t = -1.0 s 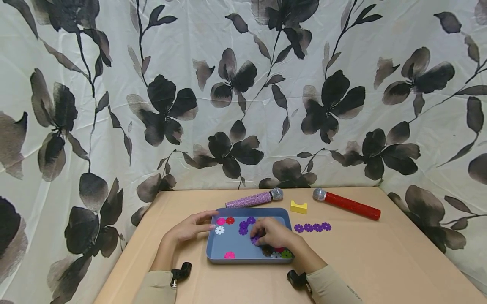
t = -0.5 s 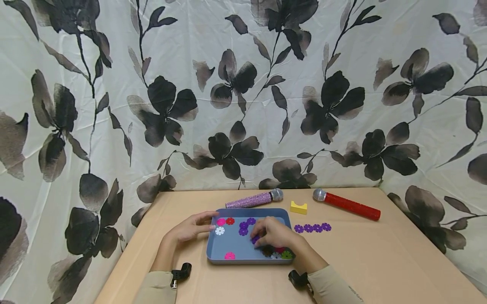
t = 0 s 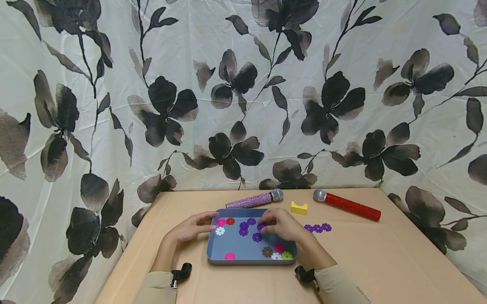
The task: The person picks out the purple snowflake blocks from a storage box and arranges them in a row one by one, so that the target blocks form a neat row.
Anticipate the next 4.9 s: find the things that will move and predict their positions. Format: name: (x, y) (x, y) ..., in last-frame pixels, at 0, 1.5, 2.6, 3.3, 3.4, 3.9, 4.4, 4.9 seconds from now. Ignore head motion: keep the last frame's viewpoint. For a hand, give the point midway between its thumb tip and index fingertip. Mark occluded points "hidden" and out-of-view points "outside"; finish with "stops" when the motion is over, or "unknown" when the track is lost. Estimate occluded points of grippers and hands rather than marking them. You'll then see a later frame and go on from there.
purple snowflake block: (263, 225) (295, 208) (327, 207) (334, 216) (334, 217) (336, 225) stops
right hand: (258, 228) (294, 209) (327, 208) (335, 217) (335, 218) (336, 227) (336, 227) (326, 210)

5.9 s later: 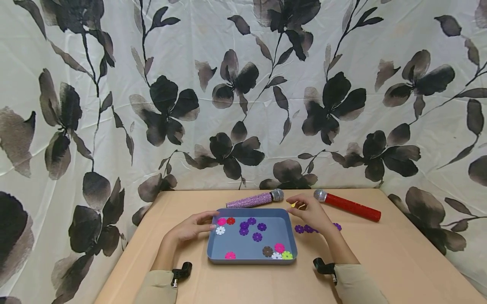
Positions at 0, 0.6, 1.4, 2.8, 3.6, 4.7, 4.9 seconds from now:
purple snowflake block: (257, 237) (257, 237) (257, 237) (257, 239) (255, 231) (269, 223) (276, 217)
right hand: (287, 207) (271, 213) (255, 230) (256, 242) (251, 236) (266, 225) (275, 218)

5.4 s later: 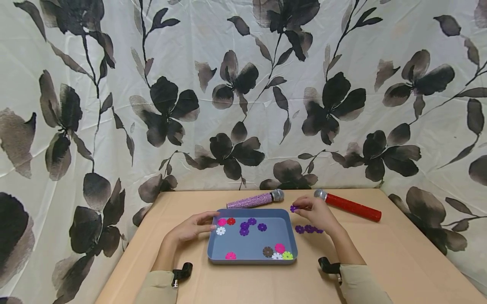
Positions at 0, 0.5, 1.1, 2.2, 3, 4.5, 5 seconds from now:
purple snowflake block: (294, 209) (314, 204) (336, 207) (346, 224) (346, 228) stops
right hand: (294, 210) (315, 204) (337, 207) (348, 225) (343, 217) (276, 207) (262, 218)

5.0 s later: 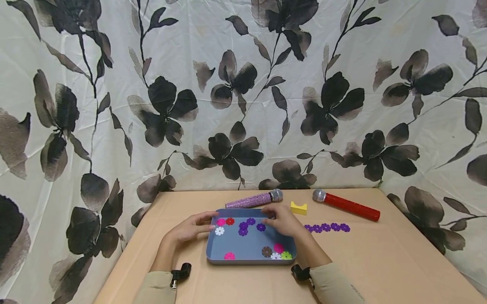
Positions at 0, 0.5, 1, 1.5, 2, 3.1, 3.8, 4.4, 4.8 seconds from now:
purple snowflake block: (261, 227) (261, 227) (261, 228) (263, 226) (271, 215) (318, 202) (343, 207) (356, 221) (355, 226)
right hand: (260, 218) (256, 227) (258, 231) (259, 230) (268, 216) (319, 202) (343, 207) (356, 223) (357, 228)

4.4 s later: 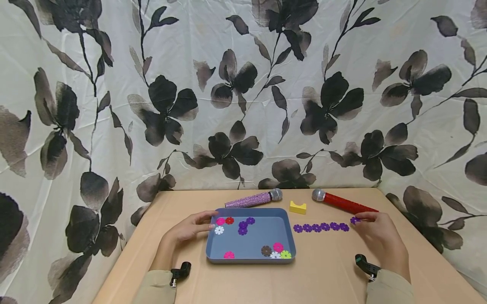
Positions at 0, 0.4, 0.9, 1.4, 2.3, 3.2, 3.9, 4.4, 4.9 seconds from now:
right hand: (355, 222) (356, 227) (355, 228) (349, 203) (298, 195) (262, 209) (250, 220) (249, 224) (252, 229)

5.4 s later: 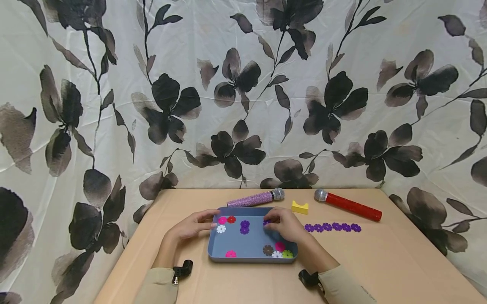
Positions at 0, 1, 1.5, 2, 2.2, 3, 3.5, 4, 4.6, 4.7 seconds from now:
purple snowflake block: (267, 223) (323, 211) (345, 212) (364, 219) (368, 223) (366, 226) (366, 227) (366, 228) hidden hidden
right hand: (263, 225) (324, 212) (347, 212) (367, 220) (370, 225) (368, 229) (369, 229) (367, 224) (332, 207) (324, 207)

